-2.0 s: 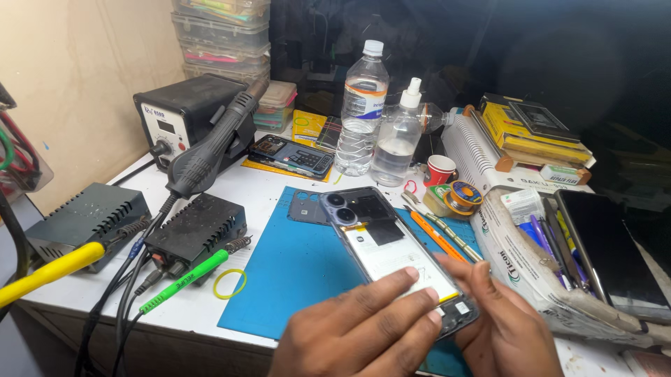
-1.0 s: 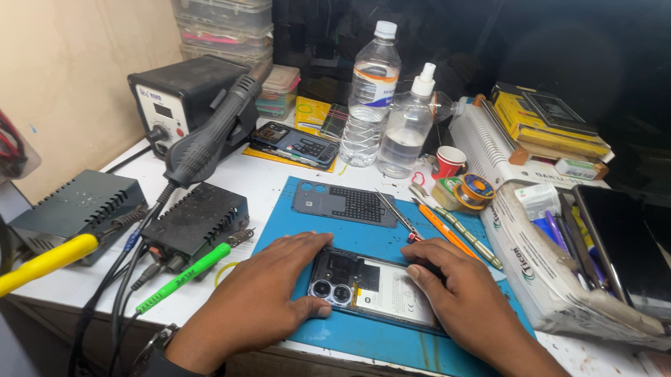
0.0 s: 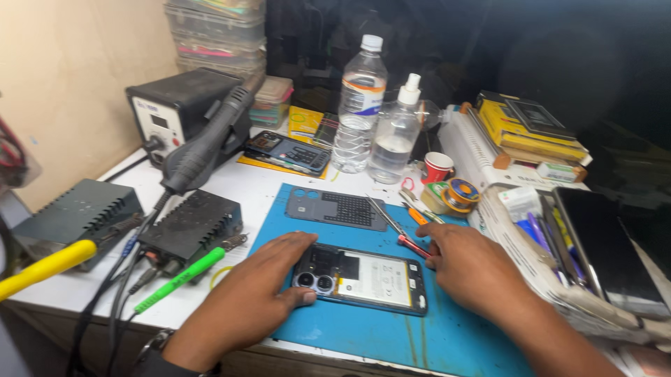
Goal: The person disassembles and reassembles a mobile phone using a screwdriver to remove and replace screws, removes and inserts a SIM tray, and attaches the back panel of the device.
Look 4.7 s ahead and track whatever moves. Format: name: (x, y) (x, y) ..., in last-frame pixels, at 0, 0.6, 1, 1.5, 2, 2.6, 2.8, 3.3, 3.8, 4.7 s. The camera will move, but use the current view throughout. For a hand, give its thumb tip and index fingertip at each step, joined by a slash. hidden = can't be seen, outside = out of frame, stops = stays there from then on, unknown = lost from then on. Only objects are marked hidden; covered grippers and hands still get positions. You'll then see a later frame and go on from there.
red precision screwdriver: (425, 252) (423, 216) (399, 173) (394, 188) (394, 189) (453, 229) (469, 246) (474, 248) stops
right hand: (432, 260)/(424, 233) (417, 222)/(426, 188) (391, 175)/(408, 148) (383, 192)/(400, 170) (384, 191)/(399, 171) (452, 228)/(478, 203) (469, 241)/(494, 220) (470, 243)/(496, 226) stops

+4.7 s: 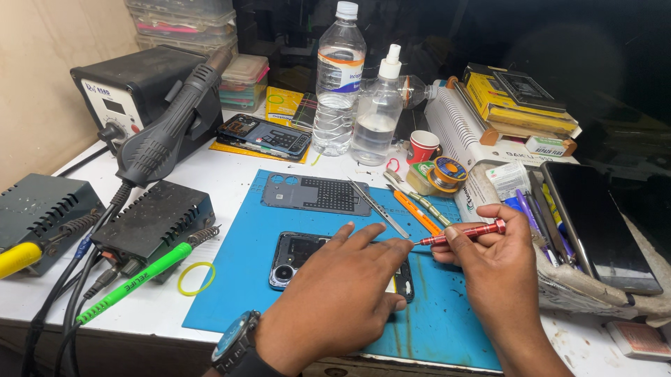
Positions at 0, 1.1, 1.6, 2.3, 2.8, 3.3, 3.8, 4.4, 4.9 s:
left hand: (399, 306)/(405, 247) (415, 305)/(405, 247) (413, 303)/(400, 247) (401, 286)/(392, 230) (378, 299)/(373, 242) stops
right hand: (454, 228)/(479, 210) (465, 226)/(496, 207) (465, 227)/(496, 209) (462, 228)/(494, 209) (452, 231)/(481, 209) (447, 232)/(475, 207) (448, 233)/(476, 208) (447, 232)/(473, 209) (453, 227)/(486, 205)

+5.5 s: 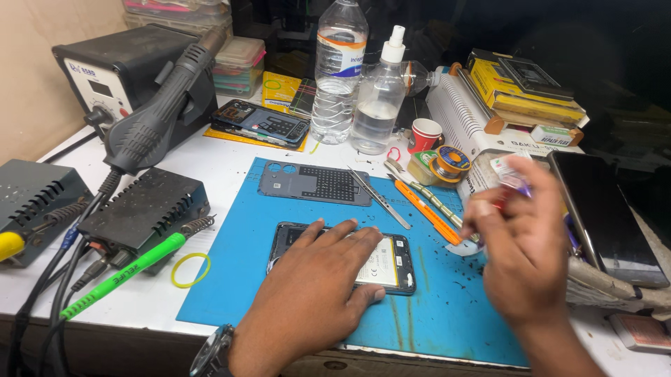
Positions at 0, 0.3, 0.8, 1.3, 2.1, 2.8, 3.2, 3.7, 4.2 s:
red precision screwdriver: (484, 212) (430, 229) (427, 229) (416, 235) (438, 251) (436, 263) (432, 267) (443, 260) (433, 269)
right hand: (482, 204)/(506, 161) (405, 241)/(408, 220) (407, 233)/(408, 227) (399, 245)/(399, 237) (423, 259)/(414, 245) (424, 271)/(407, 251) (428, 276)/(395, 250) (433, 267)/(416, 255) (428, 278)/(403, 256)

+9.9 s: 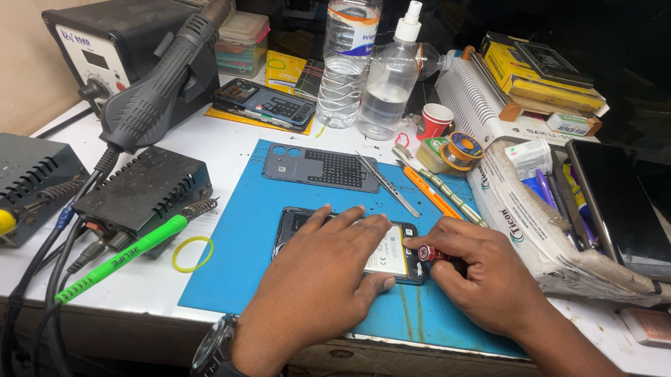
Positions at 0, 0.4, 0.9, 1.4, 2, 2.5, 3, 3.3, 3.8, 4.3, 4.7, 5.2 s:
red precision screwdriver: (446, 258) (456, 250) (498, 208) (450, 202) (440, 228) (520, 211) (452, 208) (446, 210) (433, 208) (422, 205) stops
left hand: (386, 281)/(382, 226) (386, 281)/(382, 225) (386, 281)/(384, 225) (387, 280)/(384, 226) (377, 273)/(368, 268) (370, 275)/(362, 273) (391, 320)/(370, 300) (392, 320)/(370, 300) (393, 322)/(367, 301) stops
right hand: (440, 266)/(408, 244) (440, 255)/(416, 237) (477, 209)/(474, 175) (444, 184)/(441, 169) (460, 195)/(460, 182) (548, 181)/(563, 164) (450, 188)/(451, 176) (447, 188)/(447, 176) (431, 190)/(430, 182) (411, 209)/(435, 186) (411, 211)/(442, 182) (405, 206)/(424, 183)

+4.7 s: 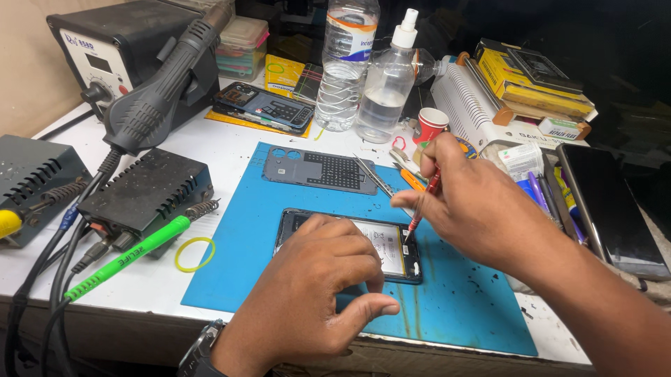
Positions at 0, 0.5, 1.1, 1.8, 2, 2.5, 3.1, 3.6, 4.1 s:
red precision screwdriver: (425, 203) (425, 203) (441, 211) (471, 235) stops
right hand: (411, 211)/(441, 183) (406, 206)/(424, 184) (420, 203)/(446, 177) (484, 245)/(477, 227) (613, 219)/(630, 181) (632, 254)/(665, 199) (626, 255)/(661, 201) (657, 226)/(649, 181) outside/(635, 192)

